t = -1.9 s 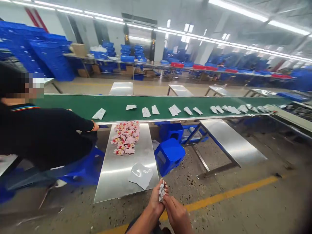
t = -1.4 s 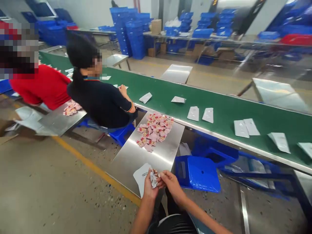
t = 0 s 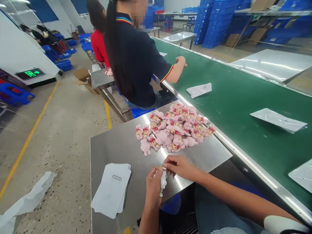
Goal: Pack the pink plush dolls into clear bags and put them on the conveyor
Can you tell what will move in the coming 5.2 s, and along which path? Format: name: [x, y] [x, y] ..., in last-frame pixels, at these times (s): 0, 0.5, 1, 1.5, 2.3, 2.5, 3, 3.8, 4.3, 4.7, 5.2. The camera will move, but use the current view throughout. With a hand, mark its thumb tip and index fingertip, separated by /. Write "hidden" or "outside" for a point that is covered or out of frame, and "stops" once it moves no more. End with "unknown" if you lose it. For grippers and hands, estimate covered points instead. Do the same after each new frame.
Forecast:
bunch of small white round stickers: [163, 180] [167, 181] [162, 185] [159, 181] [158, 179] [157, 181] [157, 180] [157, 180] [156, 181] [155, 187] [149, 186]
left hand: [162, 166]/[163, 173] [166, 167]/[167, 173] [162, 170]/[164, 172] [159, 168]/[158, 162] [158, 165]/[157, 169] [156, 166]/[158, 167] [156, 168]/[158, 168] [156, 169]/[156, 159] [153, 168]/[154, 162] [155, 171]/[157, 176] [148, 172]/[150, 169]
right hand: [165, 165]/[165, 168] [172, 163]/[170, 165] [168, 170]/[167, 171] [168, 171]/[169, 174] [167, 167]/[164, 169] [166, 167]/[161, 165] [163, 165]/[163, 166] [161, 167]/[161, 169] [161, 169]/[159, 170] [158, 169]/[159, 173] [161, 167]/[163, 169]

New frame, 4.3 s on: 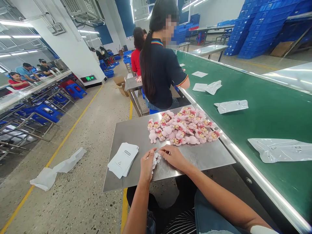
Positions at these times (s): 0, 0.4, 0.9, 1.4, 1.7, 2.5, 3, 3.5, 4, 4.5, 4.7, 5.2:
bunch of small white round stickers: [155, 161] [153, 165] [149, 163] [149, 164] [152, 172] [151, 167] [150, 167] [152, 168] [153, 167] [156, 167] [152, 166] [152, 164]
left hand: [154, 150]/[157, 149] [155, 152]/[157, 158] [150, 151]/[153, 153] [151, 155]/[152, 155] [155, 160]/[156, 159] [154, 155]/[156, 158] [151, 153]/[153, 149] [154, 154]/[155, 151] [157, 157]/[156, 162] [159, 157]/[158, 163] [157, 156]/[158, 158] [154, 154]/[155, 160]
right hand: [160, 152]/[159, 154] [158, 153]/[158, 156] [162, 153]/[162, 155] [160, 161]/[160, 159] [160, 160]/[161, 161] [156, 156]/[154, 154] [154, 157]/[154, 161] [156, 157]/[156, 158] [158, 155]/[158, 155] [163, 150]/[163, 152] [162, 150]/[162, 153] [161, 151]/[159, 150]

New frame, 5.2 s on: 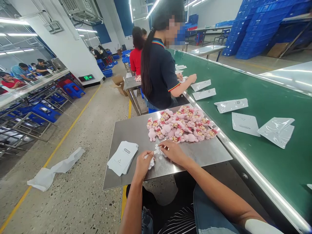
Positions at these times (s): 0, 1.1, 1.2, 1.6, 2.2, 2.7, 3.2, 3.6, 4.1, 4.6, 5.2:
bunch of small white round stickers: [151, 162] [153, 155] [154, 155] [151, 157] [147, 158] [144, 169] [153, 169] [153, 165] [150, 161] stops
clear bag with white printed back: [245, 124] [245, 124] [245, 124] [245, 124] [290, 154] [208, 142] [197, 154] [201, 156] stops
left hand: [154, 152]/[154, 158] [154, 145]/[155, 149] [154, 146]/[155, 150] [154, 148]/[152, 152] [151, 148]/[150, 152] [147, 155]/[148, 157] [150, 154]/[156, 156] [150, 152]/[154, 156] [151, 149]/[151, 154] [153, 151]/[155, 153] [152, 149]/[154, 155]
right hand: [161, 149]/[158, 148] [157, 146]/[158, 147] [158, 146]/[158, 147] [161, 148]/[161, 148] [276, 156]/[292, 157] [220, 159]/[213, 152] [197, 163]/[192, 153] [152, 161]/[156, 164] [153, 150]/[154, 153] [155, 148]/[156, 151] [159, 149]/[157, 150]

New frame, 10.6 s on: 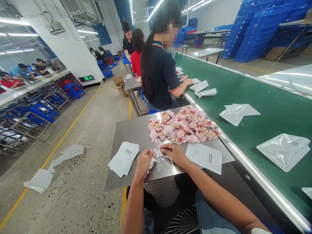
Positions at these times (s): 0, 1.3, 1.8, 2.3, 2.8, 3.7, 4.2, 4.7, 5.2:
bunch of small white round stickers: [152, 162] [151, 163] [149, 162] [152, 161] [151, 163] [157, 166] [158, 165] [157, 164] [157, 162]
clear bag with white printed back: [249, 110] [249, 110] [249, 110] [284, 130] [256, 138] [199, 155] [202, 159] [203, 153] [203, 153]
right hand: [162, 150]/[159, 149] [160, 147]/[159, 148] [245, 122]/[240, 118] [294, 139]/[293, 136] unknown

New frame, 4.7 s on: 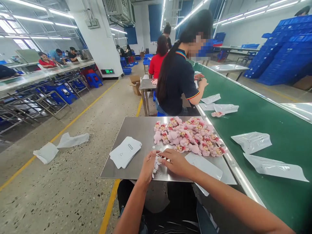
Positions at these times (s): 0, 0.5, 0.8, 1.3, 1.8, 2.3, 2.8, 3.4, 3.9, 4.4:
bunch of small white round stickers: [156, 165] [156, 163] [156, 164] [155, 157] [151, 162] [153, 160] [154, 159] [157, 155] [152, 161] [150, 163]
pink plush doll: [217, 114] [217, 114] [217, 114] [217, 114] [217, 114] [217, 114] [217, 114] [217, 114] [217, 114] [265, 173]
left hand: [156, 150]/[160, 153] [156, 150]/[161, 153] [156, 151]/[161, 160] [157, 152]/[158, 158] [155, 150]/[156, 158] [156, 151]/[157, 157] [154, 147]/[158, 155] [156, 148]/[158, 155] [156, 149]/[156, 158] [155, 150]/[154, 160]
right hand: [162, 159]/[159, 156] [163, 157]/[160, 157] [163, 152]/[164, 155] [159, 151]/[163, 156] [162, 149]/[164, 153] [160, 144]/[161, 147] [159, 150]/[159, 150] [161, 153]/[162, 155] [172, 153]/[171, 152] [256, 172]/[257, 165]

